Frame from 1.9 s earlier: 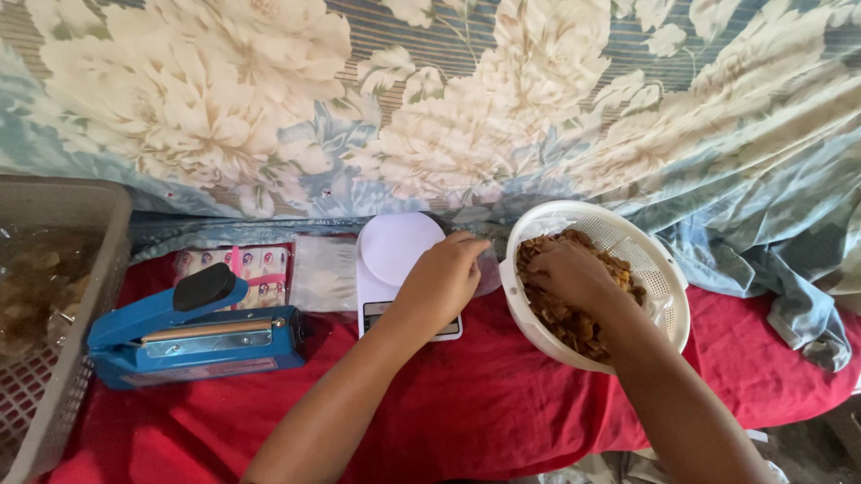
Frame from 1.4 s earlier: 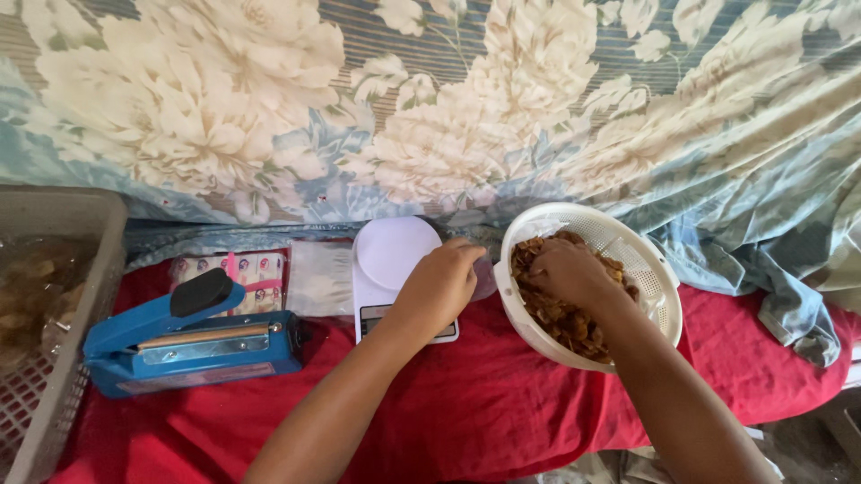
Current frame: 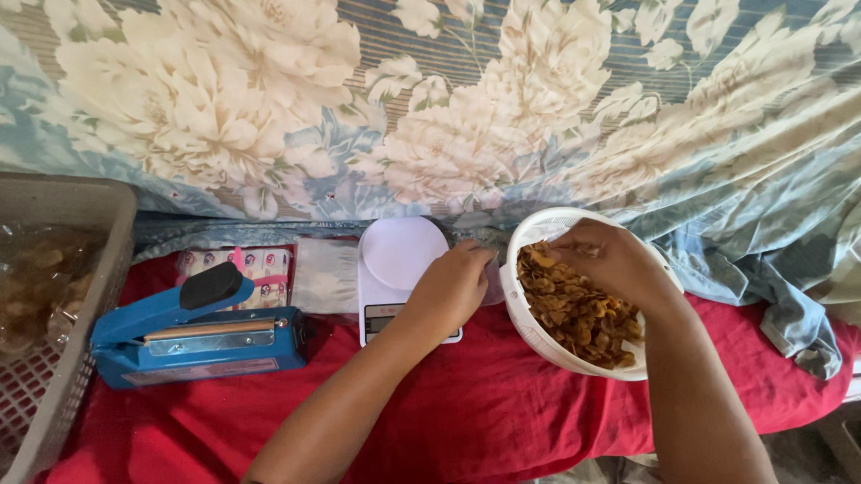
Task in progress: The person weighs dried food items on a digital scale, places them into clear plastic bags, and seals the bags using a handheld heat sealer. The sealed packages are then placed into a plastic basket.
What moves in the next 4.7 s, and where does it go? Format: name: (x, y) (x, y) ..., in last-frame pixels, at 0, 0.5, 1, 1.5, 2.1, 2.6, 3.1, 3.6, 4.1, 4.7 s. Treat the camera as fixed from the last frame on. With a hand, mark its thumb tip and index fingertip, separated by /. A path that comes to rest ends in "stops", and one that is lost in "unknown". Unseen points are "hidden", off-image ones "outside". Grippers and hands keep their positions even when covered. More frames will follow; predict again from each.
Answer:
left hand: (479, 273)/(494, 253) (479, 267)/(485, 235) (476, 266)/(485, 237) (482, 266)/(491, 239) (479, 265)/(488, 236) (478, 266)/(487, 240) (482, 271)/(491, 246) (475, 264)/(486, 237) stops
right hand: (555, 257)/(556, 247) (514, 249)/(516, 244) (543, 270)/(541, 267) (526, 240)/(530, 236) (563, 274)/(552, 257) (579, 272)/(573, 263) (547, 256)/(541, 240) (534, 276)/(529, 250) (585, 263)/(579, 259) (546, 254)/(548, 248)

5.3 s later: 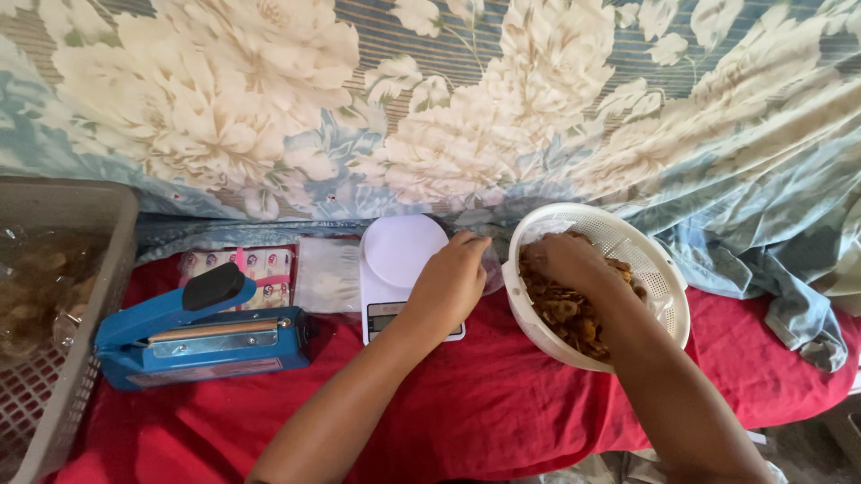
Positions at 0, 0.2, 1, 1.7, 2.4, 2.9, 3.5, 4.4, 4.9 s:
small clear plastic bag: (490, 263) (489, 263) (477, 251) (480, 254) (483, 255) (487, 261) (472, 245) stops
left hand: (476, 266)/(486, 241) (477, 269)/(487, 241) (462, 253)/(472, 224) (465, 258)/(476, 232) (468, 258)/(478, 232) (475, 266)/(485, 241) (461, 247)/(468, 219) (457, 249)/(464, 220) (461, 253)/(470, 225)
right hand: (532, 264)/(526, 255) (540, 245)/(535, 238) (568, 280)/(563, 269) (559, 244)/(552, 238) (540, 297)/(532, 278) (554, 254)/(547, 245) (565, 260)/(561, 254) (564, 252)/(562, 252) (548, 229)/(558, 223)

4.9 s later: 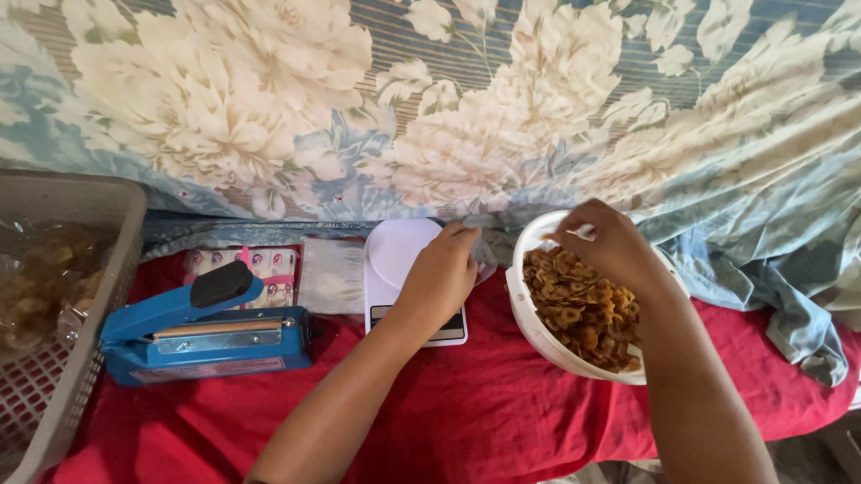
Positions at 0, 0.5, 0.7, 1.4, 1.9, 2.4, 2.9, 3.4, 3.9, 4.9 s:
small clear plastic bag: (483, 253) (478, 249) (481, 255) (491, 257) (483, 253) (484, 256) (487, 255) (496, 262) (493, 269) (487, 252)
golden dried food chip: hidden hidden hidden hidden hidden hidden hidden (569, 259) (504, 265) hidden
left hand: (469, 258)/(478, 231) (466, 253)/(475, 225) (468, 254)/(477, 227) (490, 270)/(490, 237) (471, 259)/(480, 231) (470, 256)/(479, 231) (474, 260)/(483, 233) (484, 268)/(495, 242) (484, 266)/(496, 242) (472, 263)/(485, 236)
right hand: (555, 236)/(565, 230) (545, 242)/(550, 243) (551, 269)/(546, 259) (516, 253)/(510, 245) (537, 245)/(541, 246) (551, 267)/(543, 251) (543, 261)/(541, 251) (576, 252)/(569, 246) (518, 266)/(506, 254) (542, 263)/(537, 260)

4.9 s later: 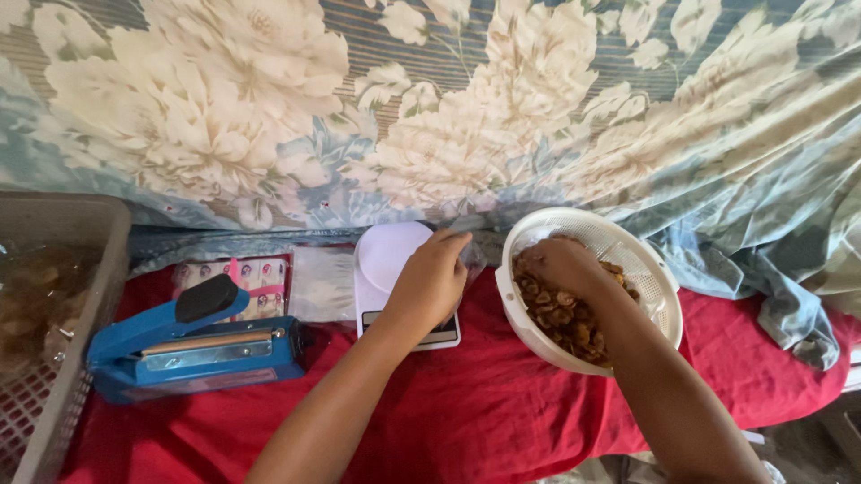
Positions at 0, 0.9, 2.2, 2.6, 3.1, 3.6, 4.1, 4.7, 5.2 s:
golden dried food chip: hidden hidden hidden hidden hidden (542, 255) (501, 244) hidden hidden
right hand: (530, 262)/(525, 259) (555, 271)/(556, 266) (554, 259)/(550, 252) (535, 250)/(529, 241) (529, 269)/(528, 259) (553, 259)/(545, 254) (505, 243)/(498, 234) (505, 229)/(498, 215) (529, 257)/(523, 253)

